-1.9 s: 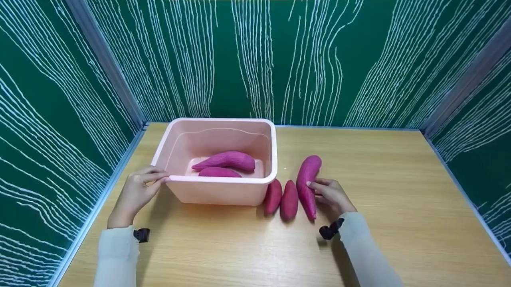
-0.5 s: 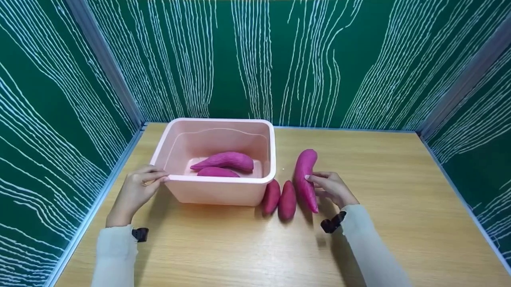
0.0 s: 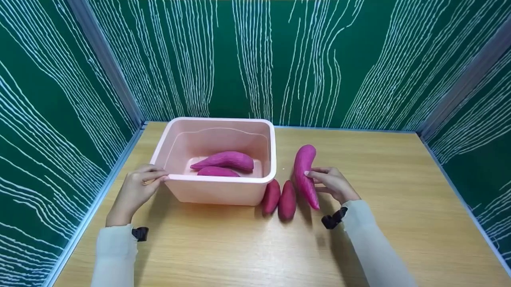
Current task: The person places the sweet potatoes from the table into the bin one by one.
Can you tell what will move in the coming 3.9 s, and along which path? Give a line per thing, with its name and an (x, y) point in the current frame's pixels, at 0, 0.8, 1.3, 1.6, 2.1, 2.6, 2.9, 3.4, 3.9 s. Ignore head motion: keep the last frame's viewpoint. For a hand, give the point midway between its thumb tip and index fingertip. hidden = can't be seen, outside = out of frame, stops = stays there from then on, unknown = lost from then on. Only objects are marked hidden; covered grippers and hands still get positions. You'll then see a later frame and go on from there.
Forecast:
long curved purple sweet potato: (303, 176) (300, 169) (299, 163) (297, 159) (295, 152) (290, 147) (285, 146) (274, 142) (266, 140)
right hand: (317, 171) (314, 163) (312, 158) (310, 154) (307, 147) (301, 143) (296, 141) (286, 139) (276, 136)

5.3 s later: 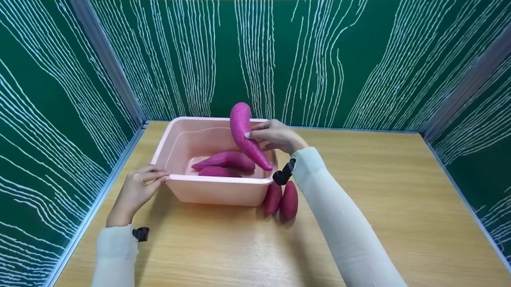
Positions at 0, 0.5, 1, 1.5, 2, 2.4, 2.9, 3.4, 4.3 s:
long curved purple sweet potato: (245, 138) (237, 138) (230, 144) (228, 146) (231, 161) stops
right hand: (256, 133) (247, 135) (241, 140) (242, 143) (246, 140) (247, 139) (251, 137) (257, 135) (277, 137)

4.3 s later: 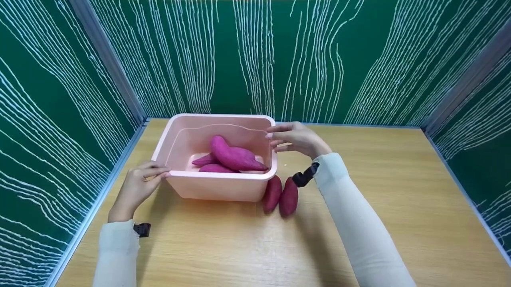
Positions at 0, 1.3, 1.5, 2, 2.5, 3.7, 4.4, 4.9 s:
right hand: (276, 133) (303, 152) (304, 158) (306, 167) (308, 177) (303, 186) stops

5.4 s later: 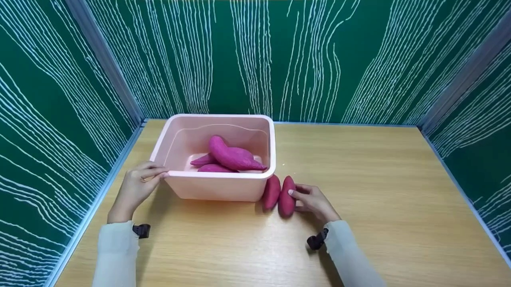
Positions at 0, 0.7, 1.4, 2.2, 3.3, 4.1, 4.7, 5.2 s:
short reddish sweet potato: (287, 197) (288, 197) (289, 197) (291, 192) (294, 177) (294, 166) (292, 158) (291, 152)
right hand: (300, 187) (301, 187) (301, 187) (304, 182) (304, 168) (305, 157) (303, 149) (301, 142)

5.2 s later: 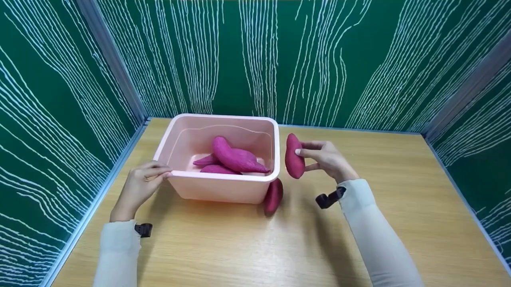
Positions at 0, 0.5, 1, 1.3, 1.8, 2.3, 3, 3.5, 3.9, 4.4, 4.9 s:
short reddish sweet potato: (295, 156) (292, 152) (287, 146) (283, 144) (272, 140) (263, 138) (253, 136) (247, 135) (242, 136) (238, 137) (234, 138)
right hand: (305, 147) (301, 142) (296, 136) (291, 134) (281, 130) (272, 129) (262, 128) (256, 127) (251, 127) (246, 128) (241, 130)

